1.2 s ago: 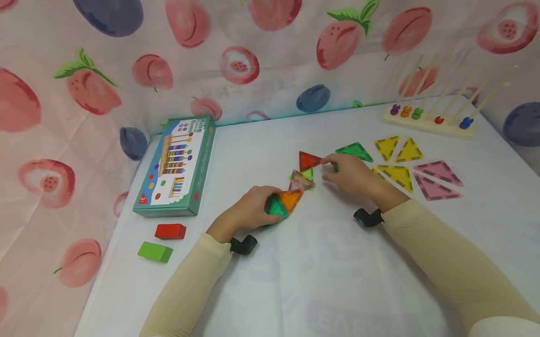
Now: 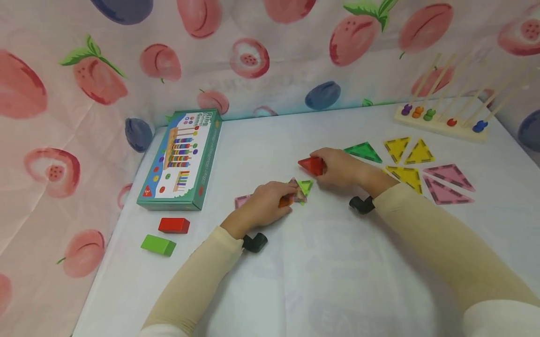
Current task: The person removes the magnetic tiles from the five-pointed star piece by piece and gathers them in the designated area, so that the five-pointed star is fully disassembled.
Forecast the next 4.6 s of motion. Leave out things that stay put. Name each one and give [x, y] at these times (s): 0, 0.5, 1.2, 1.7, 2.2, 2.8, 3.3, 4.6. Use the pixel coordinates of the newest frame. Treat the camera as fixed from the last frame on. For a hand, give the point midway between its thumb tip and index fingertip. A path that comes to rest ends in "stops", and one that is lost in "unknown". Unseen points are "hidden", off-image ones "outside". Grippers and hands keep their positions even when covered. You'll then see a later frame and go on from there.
small pink triangle tile: [296, 190] [296, 191] [294, 193] [288, 183] [285, 168] [286, 161] stops
lime triangle tile: [305, 188] [305, 188] [304, 188] [300, 188] [298, 187] [297, 188] [309, 187] [341, 183]
teal-green triangle tile: hidden hidden [259, 215] [259, 215] [259, 215] [259, 215] [259, 209] [275, 205]
left hand: [296, 198] [296, 198] [298, 190] [290, 182] [286, 168] [285, 159] [266, 208] [276, 204]
right hand: [315, 168] [317, 157] [311, 193] [312, 194] [312, 194] [312, 195] [323, 196] [299, 205]

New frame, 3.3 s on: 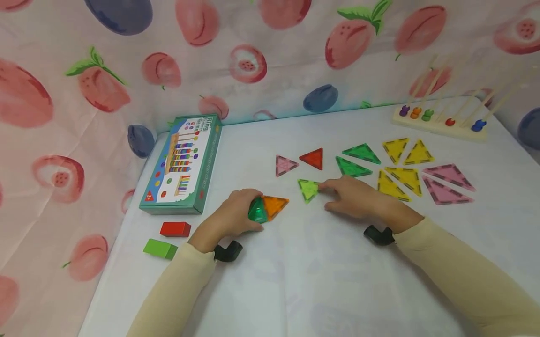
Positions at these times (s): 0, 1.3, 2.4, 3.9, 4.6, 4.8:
lime triangle tile: [308, 189] [340, 185] stops
orange triangle tile: [274, 206] [289, 201] [314, 183] stops
teal-green triangle tile: [257, 212] [273, 207] [283, 207] [308, 216] [342, 214] [343, 214]
left hand: [266, 210] [276, 206] [276, 206] [276, 204] [268, 208] [264, 208]
right hand: [322, 197] [298, 207] [291, 200] [312, 216] [343, 214] [343, 213]

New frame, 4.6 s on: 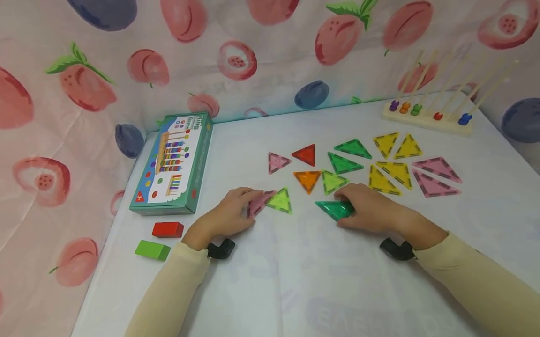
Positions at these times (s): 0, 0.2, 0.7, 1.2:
teal-green triangle tile: [335, 210] [336, 209] [331, 209] [352, 204]
lime triangle tile: [280, 201] [278, 200] [288, 206] [291, 206]
right hand: [336, 209] [336, 209] [319, 212] [301, 224]

